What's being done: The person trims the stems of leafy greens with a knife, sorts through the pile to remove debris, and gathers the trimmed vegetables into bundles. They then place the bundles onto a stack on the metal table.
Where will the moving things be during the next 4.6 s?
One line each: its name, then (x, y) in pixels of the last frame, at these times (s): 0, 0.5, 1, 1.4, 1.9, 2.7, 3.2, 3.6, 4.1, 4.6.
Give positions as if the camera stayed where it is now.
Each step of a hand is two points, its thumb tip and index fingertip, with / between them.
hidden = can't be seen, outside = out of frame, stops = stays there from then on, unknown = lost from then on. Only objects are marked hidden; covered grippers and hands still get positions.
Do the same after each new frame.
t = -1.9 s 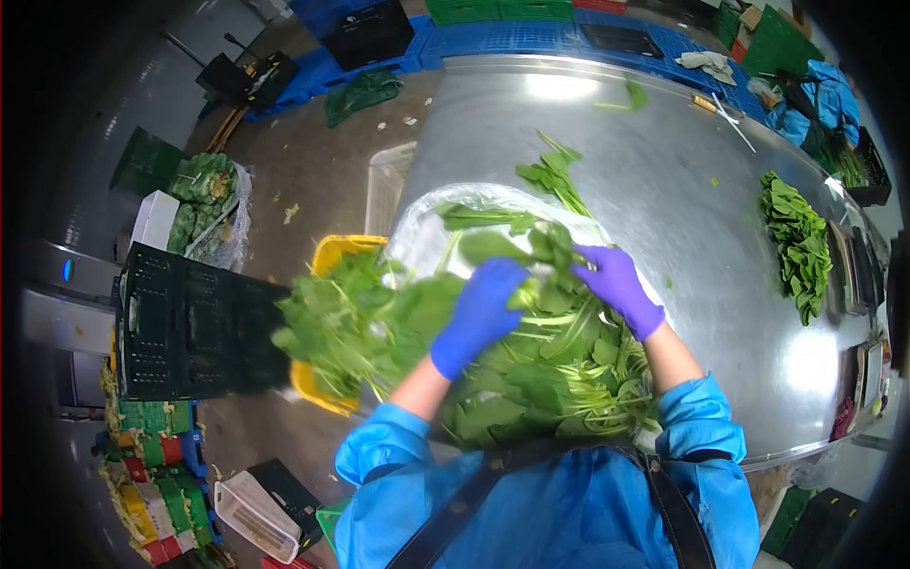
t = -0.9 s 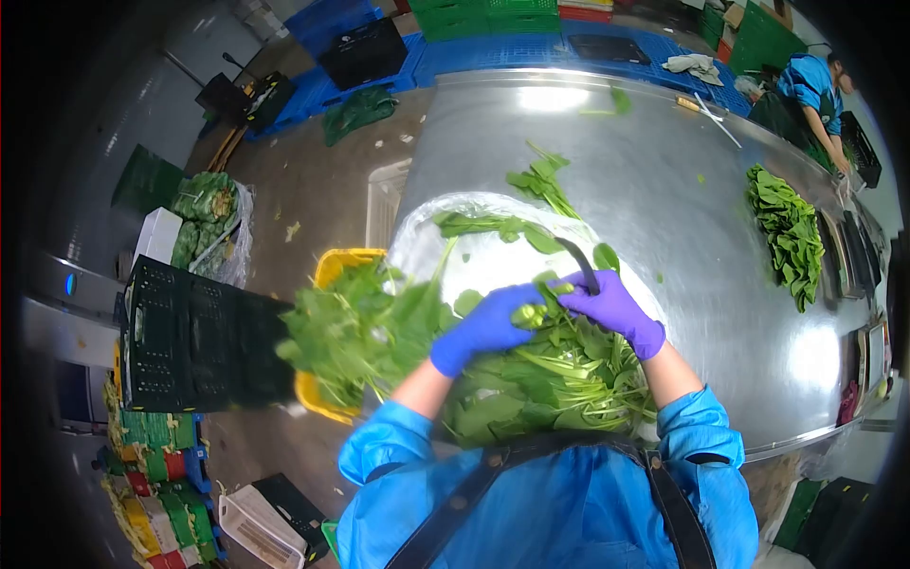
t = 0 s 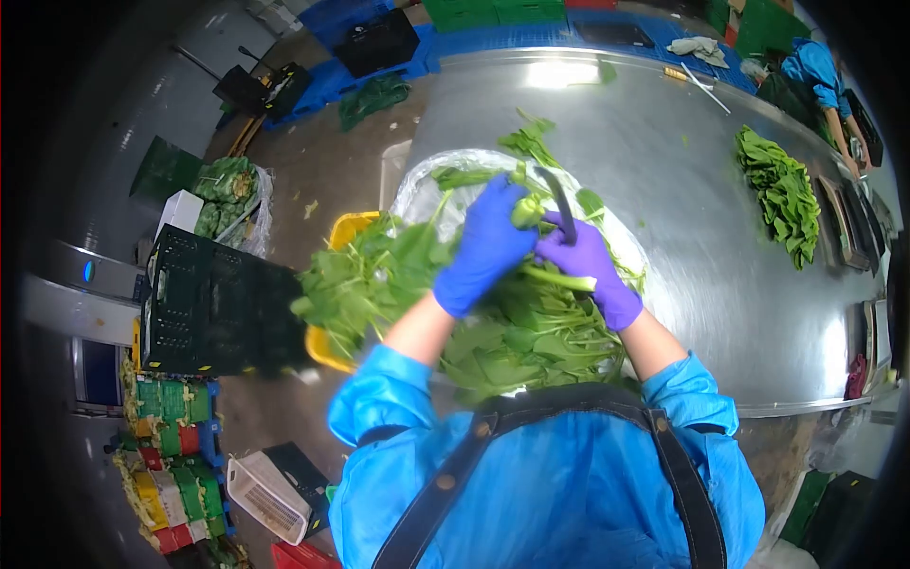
curved knife with wooden handle: (563, 209) (716, 231) (705, 236) (697, 234) (724, 245) (730, 253) (768, 232) (726, 245) hidden hidden
bunch of leafy greens: (515, 263) (516, 238) (627, 259) (607, 270) (653, 262) (648, 285) (641, 302) (630, 272) (687, 266) (799, 235)
loose stem with leaf: hidden hidden hidden hidden hidden hidden (739, 224) (700, 284) hidden hidden
left hand: (531, 224)/(524, 192) (453, 195)/(444, 137) (613, 240)/(624, 208) (581, 213)/(586, 183) (631, 212)/(634, 179) (647, 236)/(645, 218) (655, 291)/(666, 270) (596, 200)/(603, 184) (683, 197)/(683, 197) (630, 272)/(630, 267)
right hand: (535, 249)/(535, 217) (697, 249)/(697, 227) (692, 260)/(679, 244) (682, 243)/(671, 229) (699, 256)/(689, 250) (710, 263)/(702, 265) (772, 215)/(765, 221) (708, 246)/(696, 247) (690, 257)/(675, 243) (804, 235)/(804, 233)

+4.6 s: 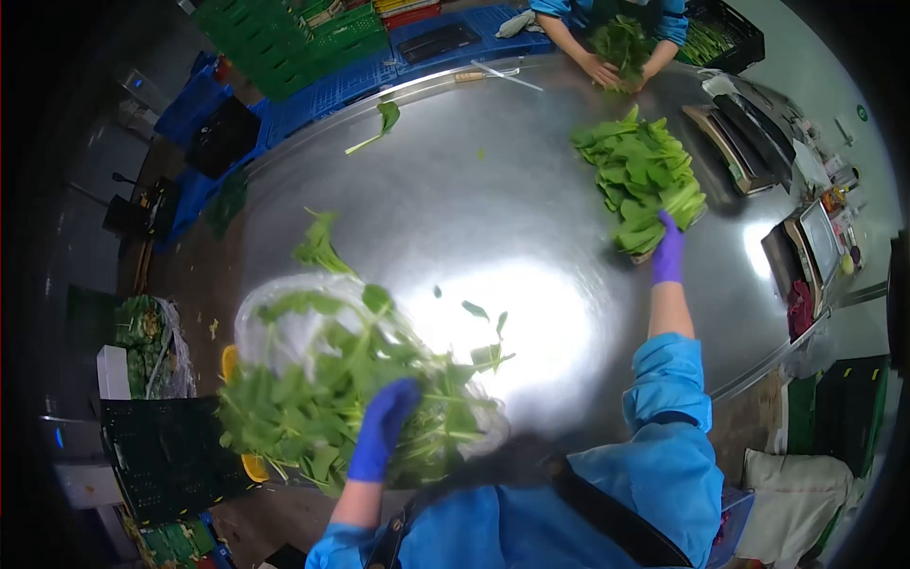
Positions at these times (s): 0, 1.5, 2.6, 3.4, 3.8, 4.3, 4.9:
curved knife with wooden handle: hidden hidden (301, 407) (341, 422) (321, 416) (335, 430) (351, 443)
bunch of leafy greens: hidden (316, 471) (252, 489) (281, 486) (266, 493) (330, 480) (290, 506)
left hand: (390, 398)/(404, 380) (356, 459)/(350, 442) (284, 442)/(292, 428) (334, 441)/(327, 421) (309, 441)/(307, 419) (359, 461)/(353, 440) (334, 472)/(329, 448)
right hand: (662, 210)/(664, 204) (384, 402)/(389, 379) (302, 433)/(307, 417) (353, 425)/(325, 404) (314, 435)/(309, 417) (355, 415)/(353, 384) (370, 441)/(338, 421)

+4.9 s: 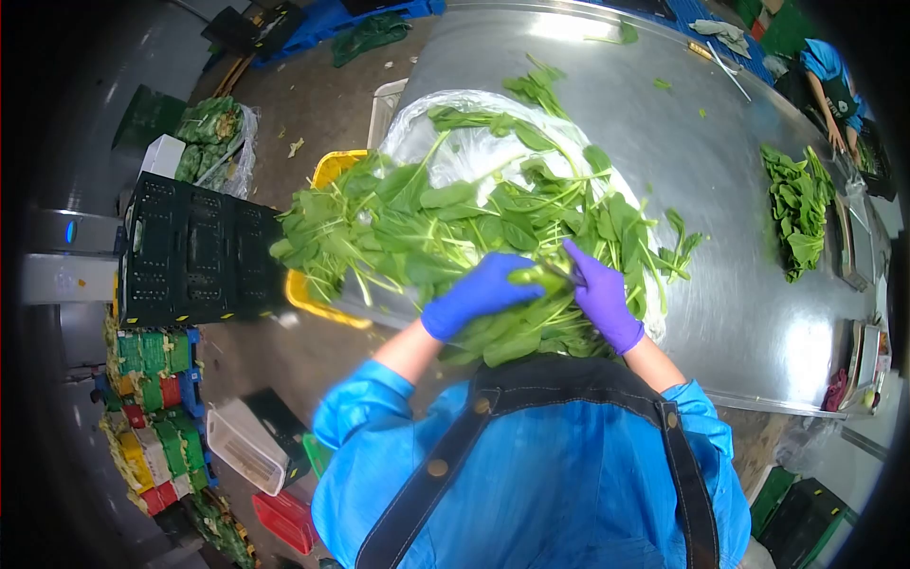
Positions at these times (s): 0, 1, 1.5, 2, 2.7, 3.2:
curved knife with wooden handle: (563, 273) (605, 203) (633, 201) (667, 209) (790, 262) (709, 252)
bunch of leafy greens: (518, 310) (490, 268) (479, 249) (598, 239) (833, 232) (808, 211)
left hand: (541, 295)/(533, 268) (512, 231)/(495, 207) (495, 207)/(483, 181) (579, 185)/(589, 177) (694, 290)/(684, 274) (625, 342)/(644, 331)
right hand: (586, 279)/(568, 241) (584, 229)/(593, 197) (593, 212)/(597, 211) (643, 207)/(638, 193) (812, 239)/(808, 241) (701, 237)/(692, 231)

